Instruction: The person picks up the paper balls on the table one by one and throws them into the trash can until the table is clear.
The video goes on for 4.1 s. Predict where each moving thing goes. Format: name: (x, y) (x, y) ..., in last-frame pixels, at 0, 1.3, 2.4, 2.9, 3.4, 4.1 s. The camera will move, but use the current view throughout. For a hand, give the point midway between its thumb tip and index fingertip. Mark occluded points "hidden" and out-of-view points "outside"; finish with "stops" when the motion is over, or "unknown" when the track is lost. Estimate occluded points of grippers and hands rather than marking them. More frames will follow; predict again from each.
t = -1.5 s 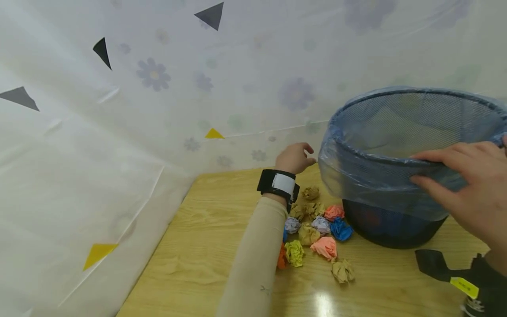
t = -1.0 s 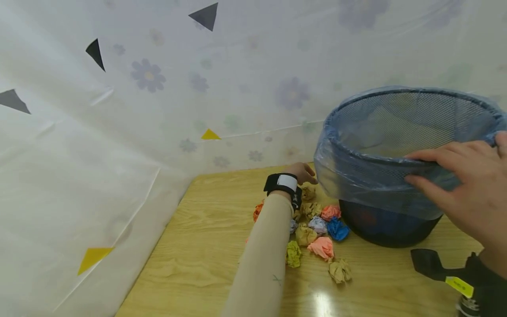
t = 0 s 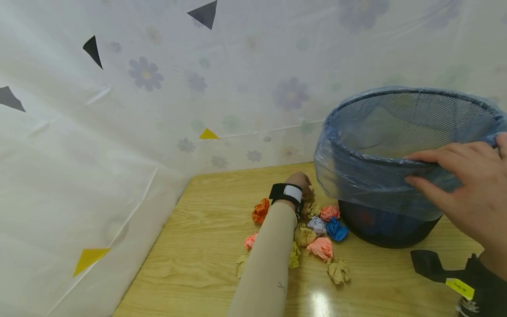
tan paper ball: (310, 191) (306, 176) (301, 152) (300, 145) (298, 139) (298, 125)
left hand: (315, 191) (313, 176) (310, 151) (309, 144) (308, 137) (309, 121)

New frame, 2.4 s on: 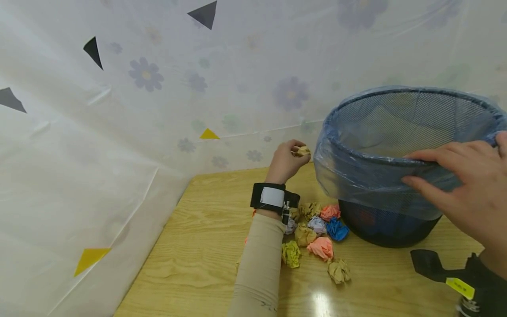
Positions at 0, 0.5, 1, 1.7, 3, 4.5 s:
tan paper ball: (301, 151) (300, 144) (298, 139) (297, 125) (368, 88) hidden
left hand: (310, 151) (309, 143) (308, 137) (308, 120) (381, 85) (427, 83)

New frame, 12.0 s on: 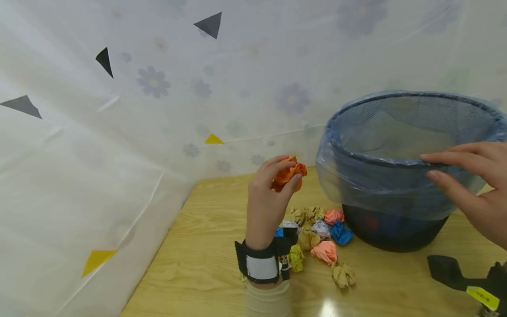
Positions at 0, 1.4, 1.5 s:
orange paper ball: (290, 173) (361, 117) hidden
left hand: (301, 170) (377, 112) unknown

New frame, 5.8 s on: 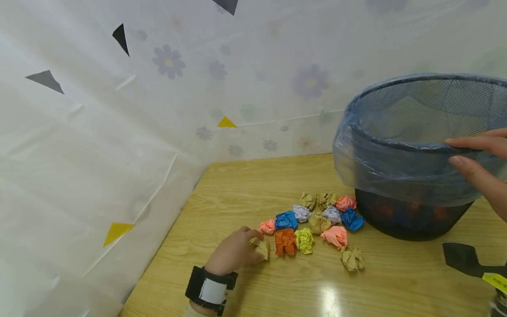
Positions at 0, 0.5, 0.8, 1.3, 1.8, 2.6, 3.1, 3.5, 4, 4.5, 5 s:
tan paper ball: (261, 250) (262, 248) (261, 250) (259, 248) (260, 226) (281, 209) (301, 194) (311, 183) (327, 177) (348, 167) hidden
left hand: (266, 250) (267, 249) (268, 253) (264, 250) (267, 227) (288, 209) (309, 197) (319, 186) (333, 180) (352, 170) unknown
right hand: (461, 141) (460, 141) (460, 141) (460, 147) (460, 145) (459, 149) (458, 147) (458, 150) (458, 147) (457, 151) unknown

